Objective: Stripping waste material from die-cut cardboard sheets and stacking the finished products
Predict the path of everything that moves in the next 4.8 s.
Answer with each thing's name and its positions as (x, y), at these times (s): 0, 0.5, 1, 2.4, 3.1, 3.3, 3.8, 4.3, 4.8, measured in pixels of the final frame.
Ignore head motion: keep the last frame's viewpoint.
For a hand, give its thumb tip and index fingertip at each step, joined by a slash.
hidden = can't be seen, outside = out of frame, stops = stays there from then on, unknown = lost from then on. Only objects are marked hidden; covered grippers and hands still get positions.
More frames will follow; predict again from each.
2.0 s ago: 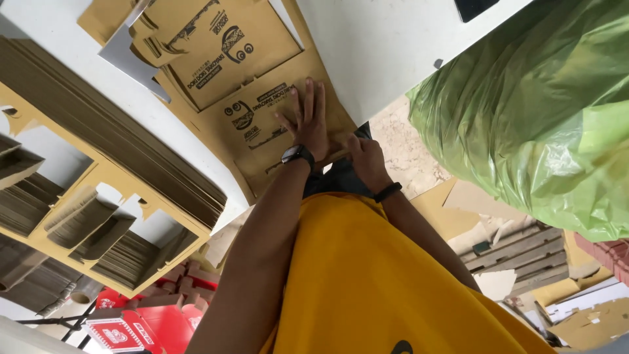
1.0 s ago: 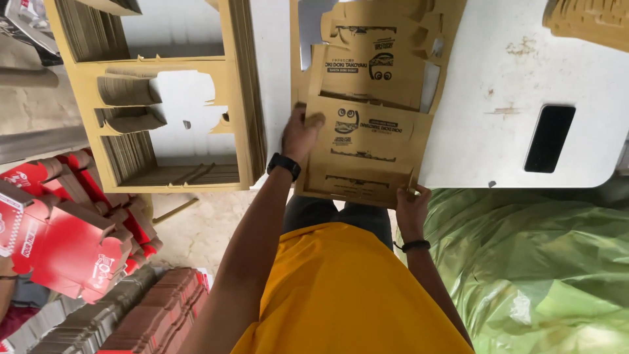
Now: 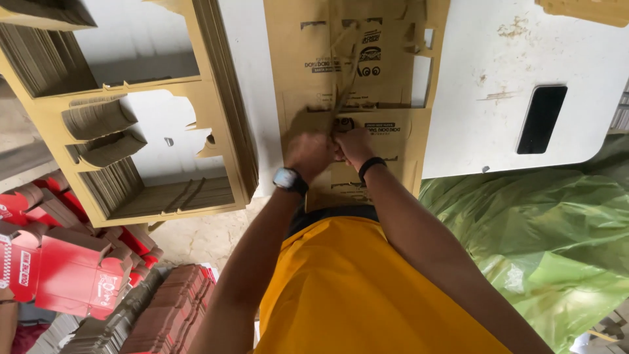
stack of printed die-cut cardboard sheets: (366, 106) (363, 108) (366, 112) (365, 112) (368, 112) (374, 116) (370, 113) (371, 114) (361, 111)
left hand: (331, 144)/(322, 149) (324, 153)/(326, 149) (307, 153)/(303, 137) (329, 155)/(307, 147) (328, 159)/(317, 154) (329, 157)/(319, 151) (321, 146)/(296, 126) (328, 151)/(308, 129) (407, 139)/(357, 106)
right hand: (335, 137)/(337, 149) (336, 141)/(339, 151) (321, 156)/(330, 173) (328, 182)/(336, 191) (330, 183)/(340, 193) (328, 183)/(338, 188) (421, 143)/(425, 145) (416, 136)/(422, 128) (418, 141)/(418, 138)

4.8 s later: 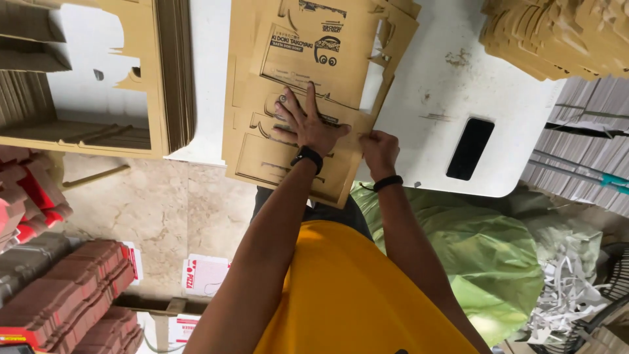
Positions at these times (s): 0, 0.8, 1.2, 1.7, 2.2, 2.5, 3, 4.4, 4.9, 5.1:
left hand: (350, 130)/(309, 84) (349, 128)/(305, 81) (352, 130)/(306, 82) (357, 152)/(318, 96) (353, 148)/(315, 95) (352, 146)/(313, 94) (348, 149)/(316, 96) (335, 169)/(328, 106) stops
right hand: (362, 139)/(363, 137) (347, 126)/(363, 141) (350, 128)/(358, 133) (356, 155)/(359, 153) (349, 162)/(355, 162) (345, 163)/(350, 161) (349, 162)/(348, 165) (352, 159)/(349, 164) stops

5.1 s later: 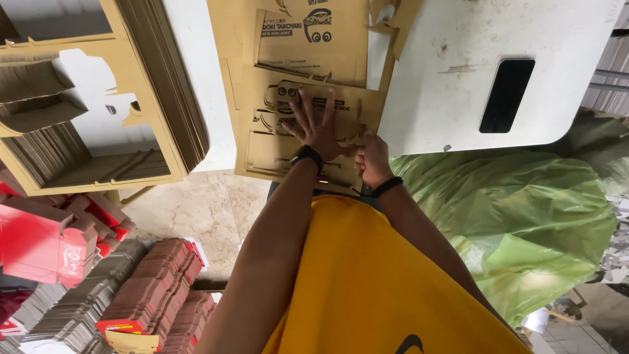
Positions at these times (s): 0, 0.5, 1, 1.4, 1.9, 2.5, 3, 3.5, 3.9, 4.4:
stack of printed die-cut cardboard sheets: (313, 84) (311, 83) (312, 82) (313, 80) (316, 84) (319, 80) (323, 84) stops
left hand: (353, 148)/(332, 88) (355, 134)/(316, 87) (355, 134)/(317, 86) (351, 136)/(318, 86) (352, 151)/(321, 89) (350, 151)/(322, 89) (340, 138)/(325, 87) (352, 136)/(318, 86) (347, 135)/(319, 86) (345, 131)/(318, 86)
right hand: (369, 134)/(367, 142) (366, 140)/(359, 145) (367, 135)/(369, 146) (367, 134)/(371, 147) (369, 133)/(362, 144) (368, 136)/(359, 143) (362, 139)/(363, 140) (355, 138)/(352, 153) (362, 136)/(372, 150) (369, 120)/(380, 127)

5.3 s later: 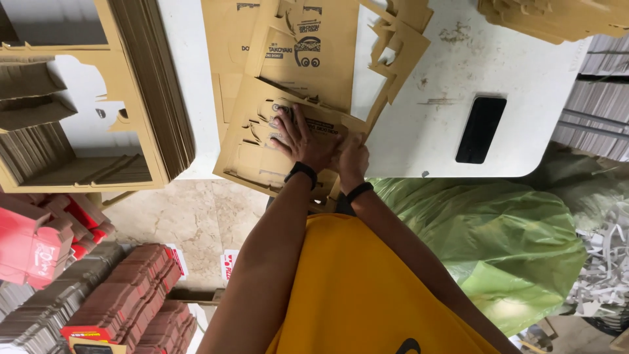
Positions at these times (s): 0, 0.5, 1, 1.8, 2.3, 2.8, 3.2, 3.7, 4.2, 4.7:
left hand: (343, 140)/(295, 105) (342, 140)/(297, 108) (335, 160)/(297, 106) (343, 154)/(296, 107) (344, 153)/(297, 107) (343, 134)/(289, 104) (341, 136)/(291, 102) (344, 137)/(294, 101) (342, 130)/(289, 96) (336, 154)/(319, 100)
right hand: (355, 134)/(349, 144) (358, 137)/(349, 143) (359, 134)/(347, 143) (359, 134)/(348, 141) (361, 136)/(351, 144) (347, 140)/(342, 152) (353, 144)/(343, 150) (353, 143)/(346, 150) (353, 147)/(348, 150) (354, 140)/(347, 146)

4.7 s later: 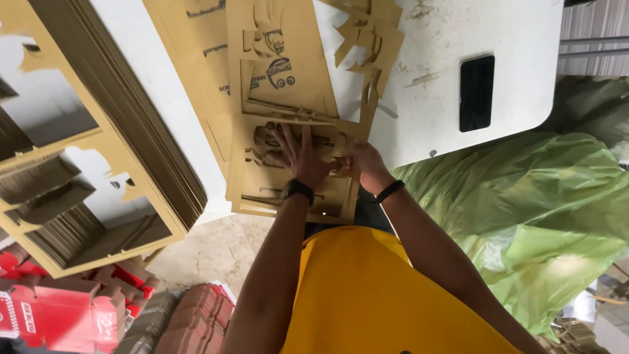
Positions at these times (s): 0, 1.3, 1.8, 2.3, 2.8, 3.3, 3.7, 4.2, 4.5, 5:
left hand: (338, 162)/(306, 117) (344, 160)/(306, 113) (347, 160)/(303, 115) (336, 136)/(295, 117) (341, 139)/(294, 118) (336, 139)/(293, 120) (339, 139)/(294, 120) (342, 138)/(295, 119) stops
right hand: (352, 143)/(347, 150) (353, 147)/(348, 153) (357, 149)/(366, 145) (347, 160)/(363, 144) (349, 141)/(357, 131) (348, 152)/(365, 143) (343, 150)/(366, 144) (342, 147)/(358, 149) (344, 139)/(350, 138) (350, 142)/(347, 143)

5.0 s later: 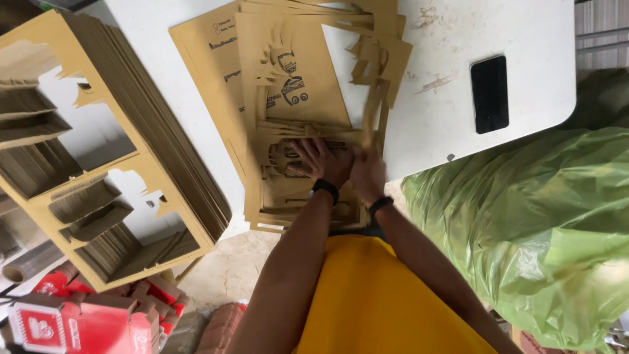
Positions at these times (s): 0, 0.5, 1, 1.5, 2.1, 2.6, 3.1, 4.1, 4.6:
stack of printed die-cut cardboard sheets: (310, 130) (314, 138) (322, 134) (317, 134) (319, 132) (317, 130) (316, 133) (312, 121) (328, 135)
left hand: (355, 150)/(313, 136) (342, 148)/(314, 135) (354, 153)/(315, 139) (355, 150)/(314, 137) (352, 149)/(311, 133) (356, 151)/(311, 132) (356, 151)/(311, 133) (331, 153)/(310, 132) (357, 164)/(315, 132)
right hand: (362, 152)/(360, 153) (341, 156)/(345, 140) (369, 162)/(380, 162) (361, 168)/(385, 158) (363, 169)/(382, 158) (363, 166)/(368, 163) (364, 162)/(366, 153) (364, 148)/(363, 150) (381, 161)/(384, 160)

